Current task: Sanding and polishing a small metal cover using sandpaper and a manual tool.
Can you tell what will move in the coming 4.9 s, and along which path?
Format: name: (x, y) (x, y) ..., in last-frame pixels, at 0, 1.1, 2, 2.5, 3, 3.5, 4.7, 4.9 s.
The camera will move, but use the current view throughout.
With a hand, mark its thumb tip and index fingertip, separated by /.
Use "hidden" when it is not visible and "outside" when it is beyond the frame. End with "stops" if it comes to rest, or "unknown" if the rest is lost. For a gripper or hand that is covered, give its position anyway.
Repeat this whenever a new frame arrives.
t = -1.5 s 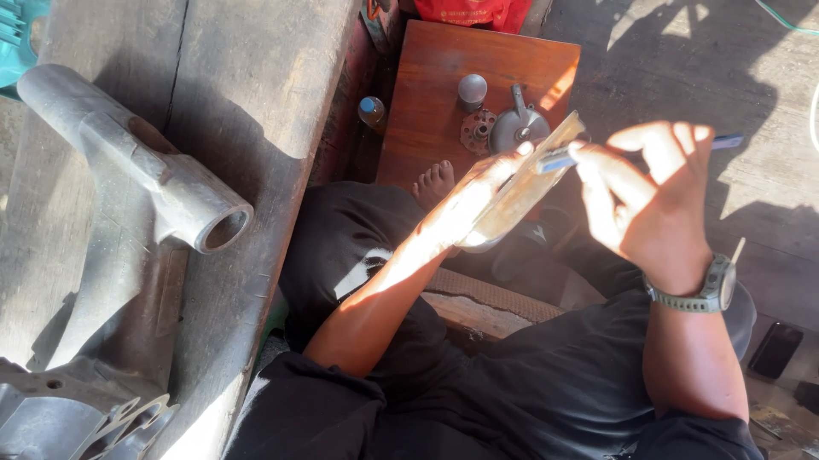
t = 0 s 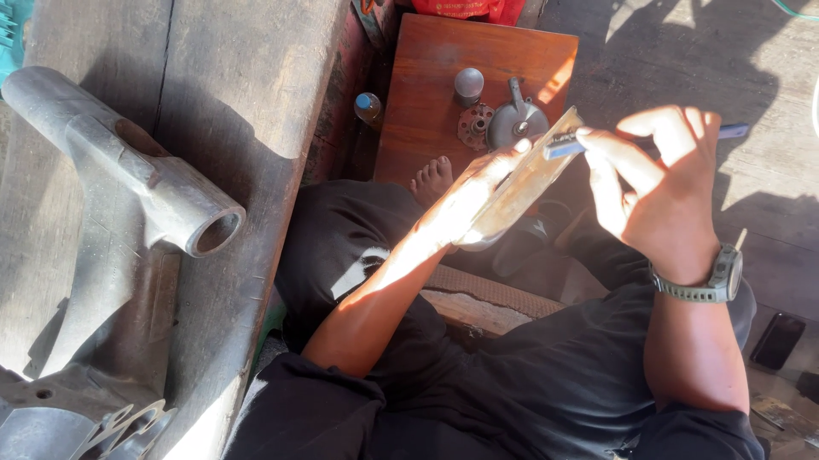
blue-handled small brush: (645, 141) (625, 154) (635, 141) (623, 149) (605, 165) (604, 165) (603, 165) (630, 146)
left hand: (504, 165)/(479, 161) (504, 159)/(497, 158) (506, 154)/(515, 158) (510, 149)/(532, 157) (512, 170)/(487, 162) (502, 176)/(462, 159) (510, 179)/(455, 168) (499, 173)/(454, 171)
right hand: (591, 151)/(586, 136) (574, 162)/(563, 150) (585, 154)/(576, 137) (572, 161)/(562, 146) (565, 174)/(550, 157) (563, 181)/(545, 161) (562, 181)/(545, 162) (582, 159)/(572, 143)

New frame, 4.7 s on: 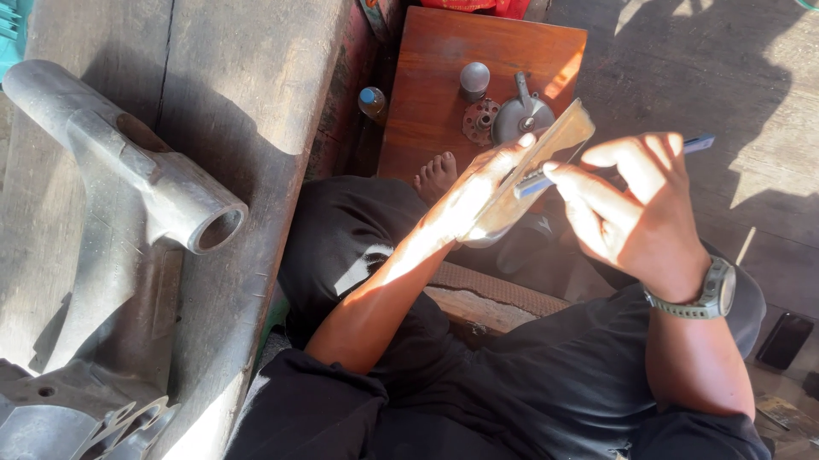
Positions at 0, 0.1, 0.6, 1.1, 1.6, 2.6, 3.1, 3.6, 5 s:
blue-handled small brush: (614, 166) (641, 147) (648, 146) (637, 159) (613, 172) (639, 158) (639, 165) (614, 178) (622, 172)
left hand: (515, 179)/(460, 167) (504, 173)/(458, 169) (507, 165)/(483, 151) (516, 185)/(461, 172) (513, 182)/(459, 169) (512, 152)/(530, 158) (511, 150)/(532, 159) (515, 188)/(462, 165) (506, 159)/(518, 153)
right hand: (571, 182)/(555, 162) (592, 159)/(582, 143) (595, 156)/(586, 142) (587, 164)/(578, 152) (574, 183)/(559, 166) (589, 166)/(579, 154) (591, 171)/(579, 158) (573, 186)/(562, 168) (576, 177)/(575, 157)

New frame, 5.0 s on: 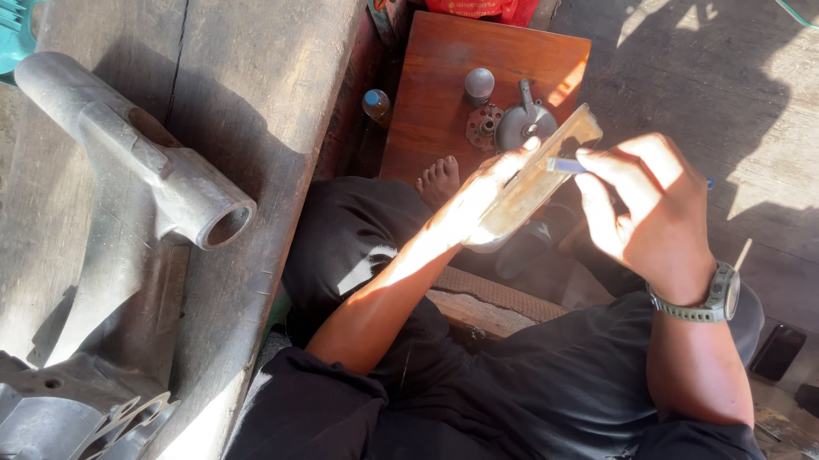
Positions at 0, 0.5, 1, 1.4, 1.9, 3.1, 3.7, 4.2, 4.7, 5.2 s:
small metal cover: (534, 180) (534, 179) (533, 180) (534, 179) (535, 180) (532, 178) (534, 181) (528, 180) (528, 180) (467, 152)
blue-handled small brush: (631, 174) (616, 187) (609, 190) (616, 179) (623, 170) (611, 175) (623, 164) (623, 158) (621, 167) (587, 131)
left hand: (512, 160)/(523, 154) (508, 169)/(527, 164) (520, 193)/(473, 164) (516, 182)/(486, 151) (511, 180)/(493, 157) (526, 199)/(480, 155) (520, 190)/(468, 165) (518, 193)/(488, 160) (522, 202)/(467, 169) (465, 169)/(456, 132)
right hand: (584, 178)/(584, 158) (575, 193)/(568, 172) (572, 198)/(561, 176) (576, 193)/(560, 172) (579, 182)/(568, 167) (580, 196)/(558, 174) (594, 182)/(578, 161) (599, 180)/(583, 156) (595, 185)/(580, 160) (544, 142)/(530, 148)

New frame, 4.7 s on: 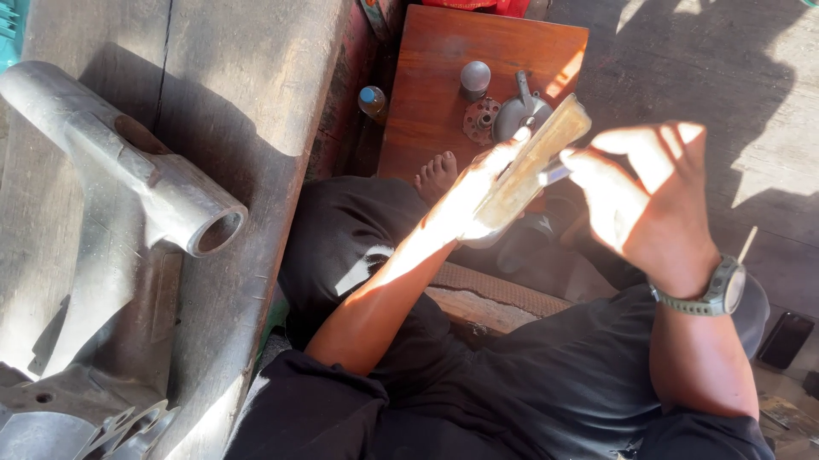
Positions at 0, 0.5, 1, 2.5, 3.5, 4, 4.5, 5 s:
small metal cover: (525, 172) (458, 146) (455, 145) (522, 162) (497, 192) (520, 180) (524, 182) (533, 181)
blue-handled small brush: (612, 156) (572, 121) (570, 107) (629, 140) (639, 124) (629, 133) (630, 123) (645, 116)
left hand: (519, 194)/(462, 163) (456, 164)/(446, 127) (451, 138)/(468, 127) (503, 129)/(532, 144) (500, 164)/(483, 160) (530, 150)/(547, 139) (535, 161)/(549, 140) (545, 190)/(558, 137)
right hand: (586, 176)/(569, 151) (530, 133)/(514, 140) (533, 124)/(522, 128) (587, 171)/(570, 147) (585, 178)/(574, 149) (583, 188)/(564, 161) (587, 174)/(572, 146) (596, 164)/(592, 135)

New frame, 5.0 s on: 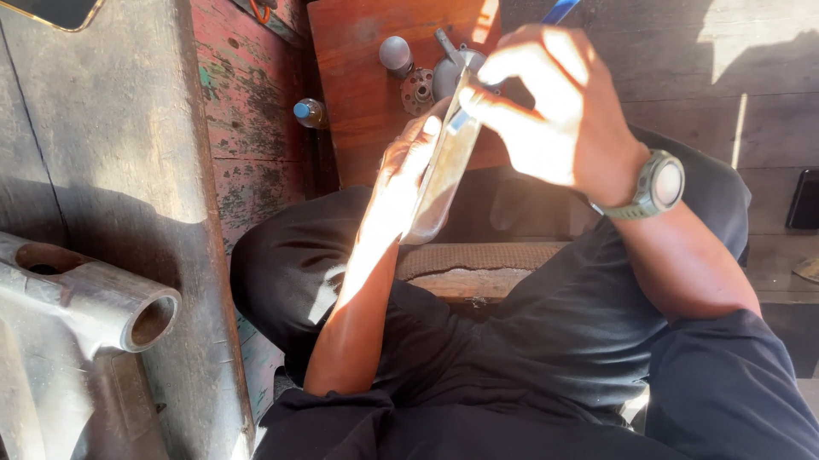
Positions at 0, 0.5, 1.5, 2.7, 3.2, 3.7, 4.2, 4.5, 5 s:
small metal cover: (445, 160) (444, 161) (441, 155) (453, 140) (433, 126) (432, 132) (437, 113) (442, 117) (462, 127)
blue-handled small brush: (514, 63) (515, 63) (493, 104) (544, 49) (241, 42) (202, 56) (435, 4) (477, 43) (514, 57)
left hand: (462, 163)/(451, 108) (433, 130)/(464, 109) (430, 129)/(450, 108) (439, 126)/(427, 139) (396, 94)/(434, 99) (438, 118)/(421, 78) (404, 92)/(438, 85) (404, 88)/(450, 101) (444, 122)/(424, 107)
right hand: (489, 126)/(468, 101) (488, 127)/(469, 100) (461, 163)/(437, 155) (505, 90)/(483, 71) (283, 29)/outside (272, 11)/outside outside (485, 45)/(472, 35) (495, 88)/(474, 62)

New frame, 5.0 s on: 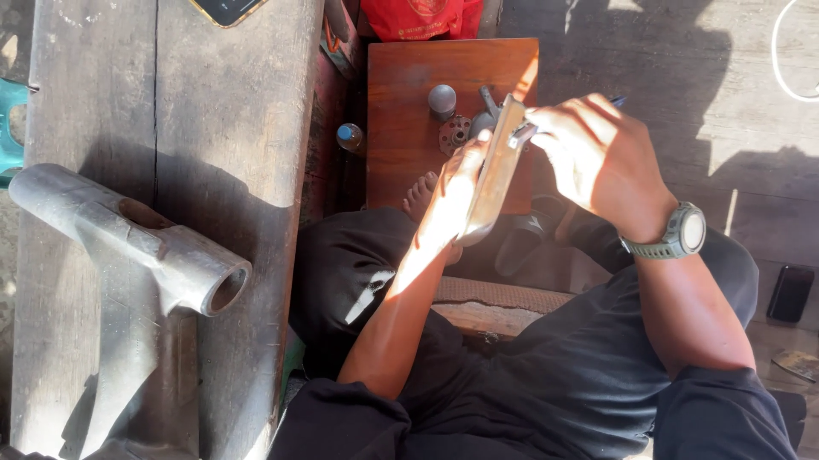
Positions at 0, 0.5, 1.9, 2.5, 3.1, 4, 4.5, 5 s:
small metal cover: (494, 170) (496, 183) (496, 187) (494, 184) (494, 188) (487, 183) (463, 179) (472, 179)
blue-handled small brush: (568, 119) (579, 115) (587, 115) (576, 126) (570, 130) (614, 113) (635, 122) (621, 157)
left hand: (479, 163)/(462, 146) (474, 169)/(447, 175) (474, 171)/(443, 185) (472, 171)/(443, 185) (476, 172)/(443, 183) (503, 223)/(498, 172) (442, 149)/(472, 149) (460, 172)/(473, 164)
right hand: (546, 142)/(533, 116) (549, 147)/(535, 131) (556, 156)/(546, 137) (546, 171)/(533, 149) (546, 176)/(530, 149) (594, 125)/(590, 112) (636, 148)/(614, 127) (575, 190)/(557, 166)

